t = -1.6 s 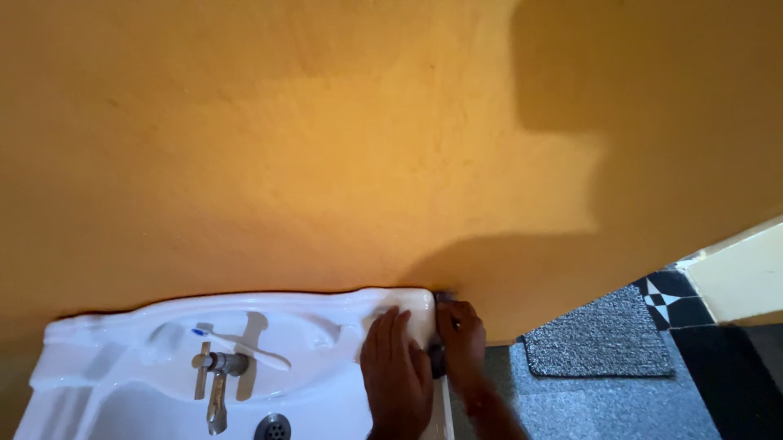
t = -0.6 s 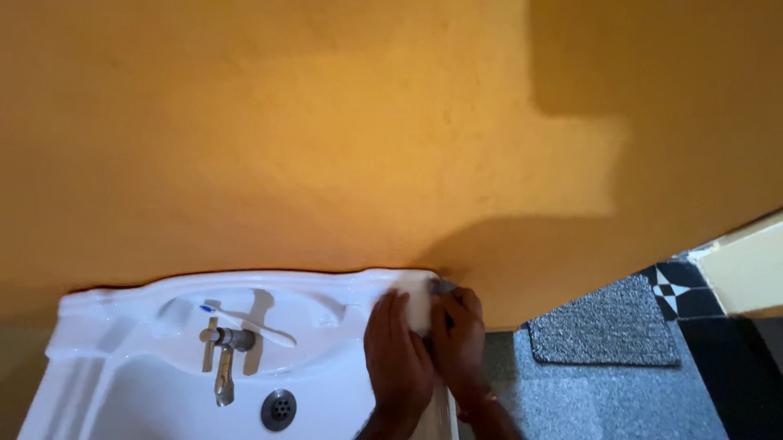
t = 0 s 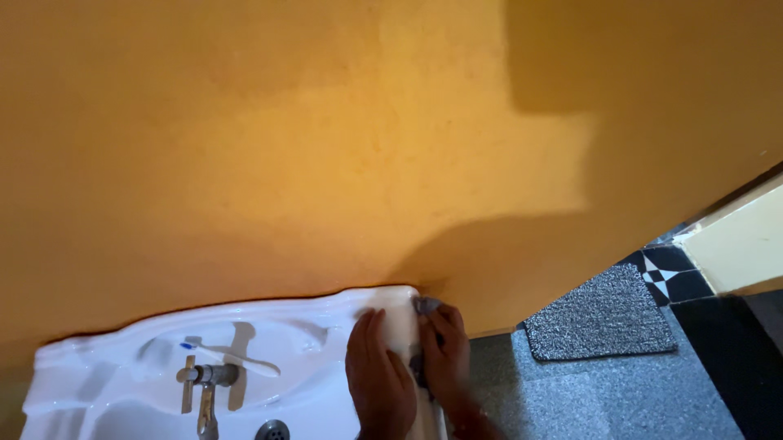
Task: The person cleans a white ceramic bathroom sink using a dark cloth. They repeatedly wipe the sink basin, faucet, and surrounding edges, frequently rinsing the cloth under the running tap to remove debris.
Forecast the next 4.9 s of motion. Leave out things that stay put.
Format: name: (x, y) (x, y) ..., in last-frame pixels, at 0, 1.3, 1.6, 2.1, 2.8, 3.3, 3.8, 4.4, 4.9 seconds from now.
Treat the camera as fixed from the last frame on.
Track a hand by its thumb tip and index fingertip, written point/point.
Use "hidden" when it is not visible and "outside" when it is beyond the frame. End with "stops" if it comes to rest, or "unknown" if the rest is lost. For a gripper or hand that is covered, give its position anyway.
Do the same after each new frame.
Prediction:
dark blue-grey checked cloth: (425, 313) (431, 355) (429, 335) (435, 361) outside outside outside outside (290, 401)
chrome tap handle: (188, 376) (188, 376) (188, 376) (188, 376) (188, 376) (188, 376) (188, 376) (188, 376) (164, 368)
left hand: (387, 353)/(377, 314) (387, 348)/(377, 309) (382, 352)/(371, 314) (377, 357)/(372, 323) outside outside outside outside (260, 389)/(281, 381)
right hand: (425, 320)/(424, 315) (428, 357)/(421, 348) (432, 344)/(422, 339) (418, 382)/(425, 359) outside outside outside (198, 411)/(231, 366) (213, 367)/(191, 342)

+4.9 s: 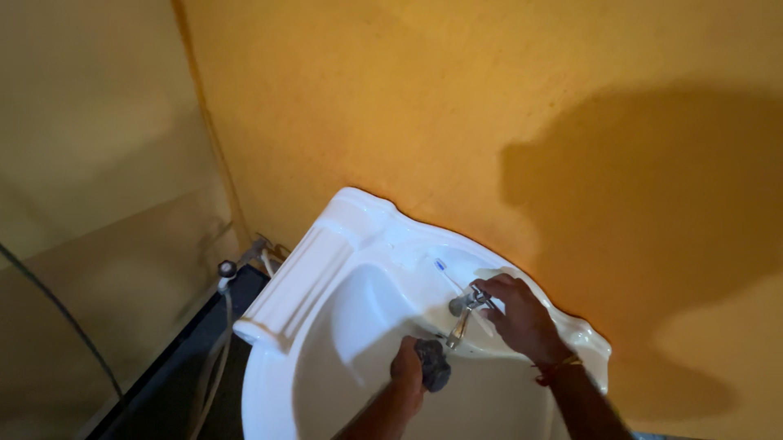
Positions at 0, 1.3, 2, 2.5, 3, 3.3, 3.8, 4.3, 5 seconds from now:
dark blue-grey checked cloth: (432, 364) (429, 372) (432, 375) (431, 367) (465, 385) (489, 396) (533, 419) outside outside
chrome tap handle: (481, 295) (490, 299) (490, 299) (490, 299) (490, 299) (486, 302) (483, 300) (479, 298) (487, 309)
left hand: (414, 338)/(428, 344) (413, 349)/(418, 358) (435, 344)/(438, 366) (418, 352)/(417, 352) (479, 325)/(462, 321) (496, 306)/(474, 301) (492, 309)/(470, 291) (478, 320)/(469, 293) (430, 430)/(425, 417)
right hand: (484, 313)/(478, 285) (424, 336)/(420, 348) (448, 408)/(466, 385) (429, 366)/(425, 355) (410, 353)/(404, 353) (412, 360)/(408, 366) (521, 428)/(528, 405) outside outside

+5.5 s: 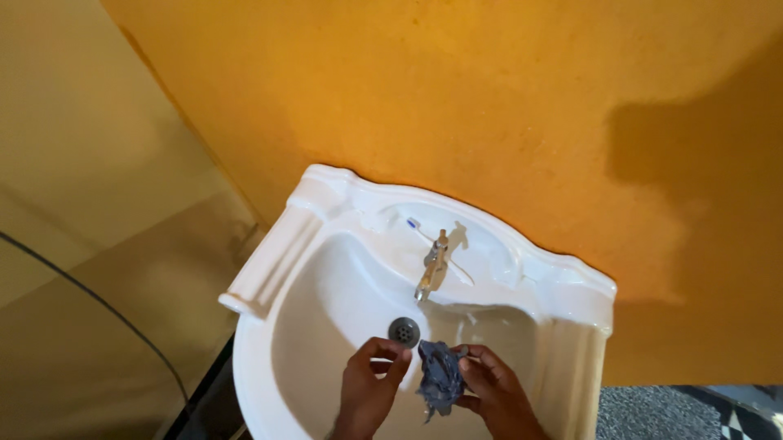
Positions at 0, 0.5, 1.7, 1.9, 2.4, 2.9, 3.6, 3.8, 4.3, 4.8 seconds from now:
dark blue-grey checked cloth: (439, 376) (437, 359) (406, 364) (424, 359) (429, 358) (422, 360) (389, 339) (380, 333) (403, 335) (419, 314)
left hand: (413, 357)/(407, 352) (394, 333)/(396, 337) (371, 318)/(375, 323) (358, 312)/(361, 318) (359, 317)/(370, 314) (377, 341)/(394, 326) (373, 347)/(376, 341) (360, 325)/(382, 330) (372, 303)/(413, 305) (402, 291)/(417, 294)
right hand: (464, 359)/(454, 354) (473, 359)/(473, 357) (443, 387)/(461, 375) (484, 352)/(502, 353) (508, 334)/(524, 338) (489, 339)/(501, 340) (467, 330)/(466, 324) (450, 333)/(448, 328) (430, 251)/(447, 243) (464, 283)/(476, 262)

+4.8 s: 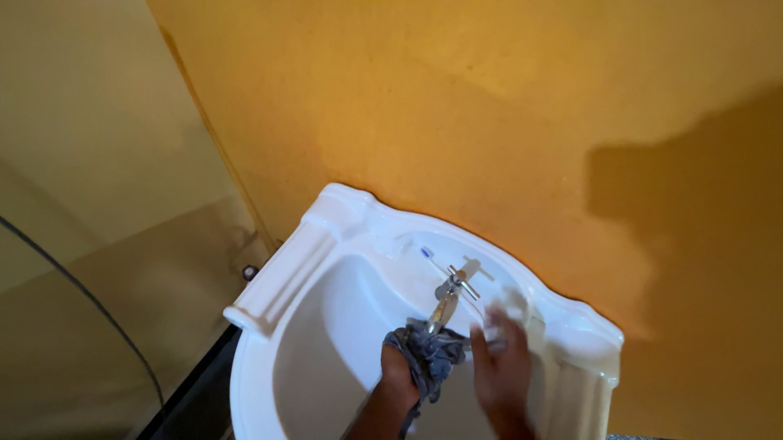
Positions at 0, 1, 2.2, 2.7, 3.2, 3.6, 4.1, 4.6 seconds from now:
dark blue-grey checked cloth: (427, 354) (400, 354) (421, 352) (424, 362) (427, 372) (411, 369) (411, 360) (416, 366)
left hand: (412, 328)/(427, 333) (389, 344)/(396, 340) (417, 357)/(420, 348) (402, 338)/(432, 342) (417, 332)/(428, 352) (397, 341)/(411, 355) (398, 364)/(391, 342) (402, 366)/(395, 348)
right hand: (479, 329)/(493, 309) (427, 346)/(424, 335) (415, 330)/(406, 338) (406, 334)/(411, 347) (453, 379)/(456, 350) (444, 395)/(446, 375) (411, 343)/(409, 338) (407, 352)/(414, 343)

